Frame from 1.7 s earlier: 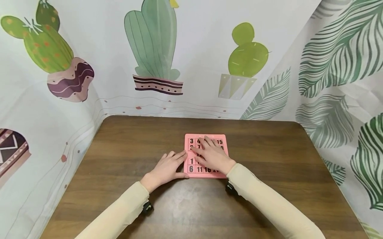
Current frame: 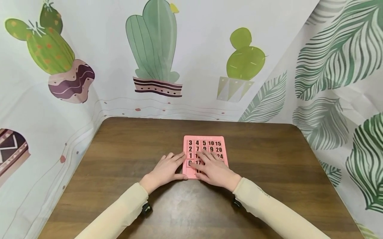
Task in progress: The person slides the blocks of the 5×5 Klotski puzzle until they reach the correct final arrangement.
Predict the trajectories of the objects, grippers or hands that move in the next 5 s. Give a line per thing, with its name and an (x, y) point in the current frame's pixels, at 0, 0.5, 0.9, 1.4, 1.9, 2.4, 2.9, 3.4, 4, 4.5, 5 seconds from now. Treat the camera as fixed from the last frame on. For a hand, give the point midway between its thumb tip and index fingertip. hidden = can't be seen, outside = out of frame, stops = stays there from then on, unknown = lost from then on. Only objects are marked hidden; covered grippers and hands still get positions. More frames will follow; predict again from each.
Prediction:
pink tile 11: (198, 171) (199, 170) (191, 171) stops
pink tile 16: hidden hidden hidden (206, 171) (198, 171) stops
pink tile 23: hidden hidden (221, 163) (221, 163) (221, 163) (221, 163) (221, 163) (221, 163) (221, 166) (222, 171) (222, 171)
pink tile 24: (220, 156) (220, 156) (220, 156) (220, 156) (220, 156) (220, 156) (220, 156) (220, 156) (220, 156) (220, 156) (221, 164)
right hand: (194, 170) (203, 176) (196, 178) (209, 177) (202, 179) (215, 181) (215, 179) (220, 181) (223, 173) (221, 165) (222, 169)

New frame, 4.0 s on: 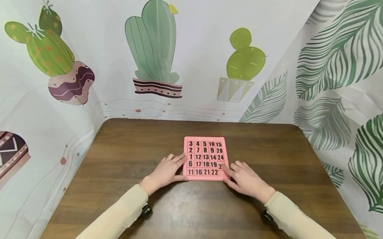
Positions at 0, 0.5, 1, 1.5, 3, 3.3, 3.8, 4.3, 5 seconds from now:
right hand: (224, 174) (222, 166) (222, 170) (222, 163) (215, 152) (220, 151) (209, 150) (206, 149) (205, 148)

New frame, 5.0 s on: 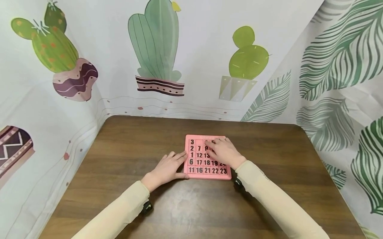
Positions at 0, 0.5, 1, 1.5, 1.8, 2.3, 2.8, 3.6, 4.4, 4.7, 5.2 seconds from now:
pink tile 11: (191, 170) (191, 170) (191, 170) (191, 170) (191, 170) (191, 170) (191, 170) (192, 162) stops
pink tile 16: (199, 170) (199, 170) (199, 170) (199, 170) (199, 170) (199, 170) (199, 170) hidden (192, 170) stops
pink tile 21: (208, 171) (208, 171) (208, 171) (208, 171) hidden hidden hidden hidden hidden (207, 170) (199, 170)
right hand: (206, 147) (199, 147) (195, 153) (193, 150) (193, 160) (193, 159) (195, 163) (194, 168) (195, 175) (207, 175) (202, 176)

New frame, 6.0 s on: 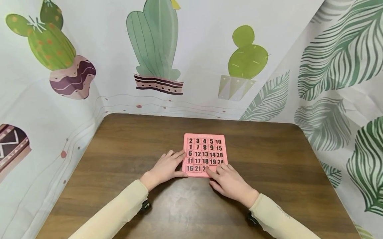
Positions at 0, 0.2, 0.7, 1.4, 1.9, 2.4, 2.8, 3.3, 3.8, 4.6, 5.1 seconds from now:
pink tile 24: (220, 161) (220, 161) (220, 161) (221, 170) stops
pink tile 20: (220, 155) (220, 155) (220, 155) (220, 155) (219, 156) (221, 163) (221, 163) (221, 163) (221, 163) (221, 163) hidden
pink tile 15: (219, 148) (219, 148) (219, 148) (219, 148) (219, 148) (219, 148) (219, 152) (220, 156) (220, 156) (220, 156) hidden
pink tile 10: (218, 141) (218, 141) (218, 141) (218, 141) (218, 141) (218, 141) (218, 141) (219, 142) (219, 149) (220, 149) hidden
right hand: (209, 176) (217, 173) (218, 175) (223, 177) (222, 162) (222, 164) (221, 160) (220, 150) (220, 156) (222, 149) (207, 147)

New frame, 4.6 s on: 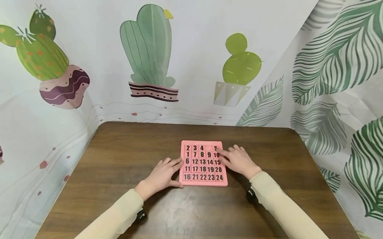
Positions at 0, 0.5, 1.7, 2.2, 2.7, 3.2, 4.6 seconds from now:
right hand: (219, 155) (204, 154) (197, 153) (199, 153) (193, 153) (196, 158) (191, 162)

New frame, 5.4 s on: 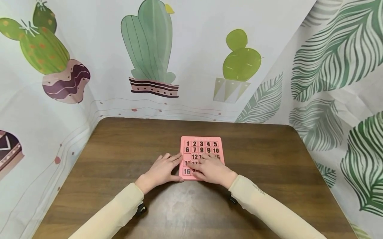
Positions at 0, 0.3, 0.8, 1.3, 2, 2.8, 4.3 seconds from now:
pink tile 16: (187, 171) (187, 171) (187, 171) (187, 164) stops
pink tile 21: (194, 172) (194, 172) (194, 172) (194, 172) (194, 172) (189, 172) (187, 172)
pink tile 23: (211, 172) (211, 172) (211, 172) (211, 172) (211, 172) hidden (202, 172)
right hand: (191, 170) (191, 163) (190, 179) (193, 168) (223, 179) (192, 180) (203, 178)

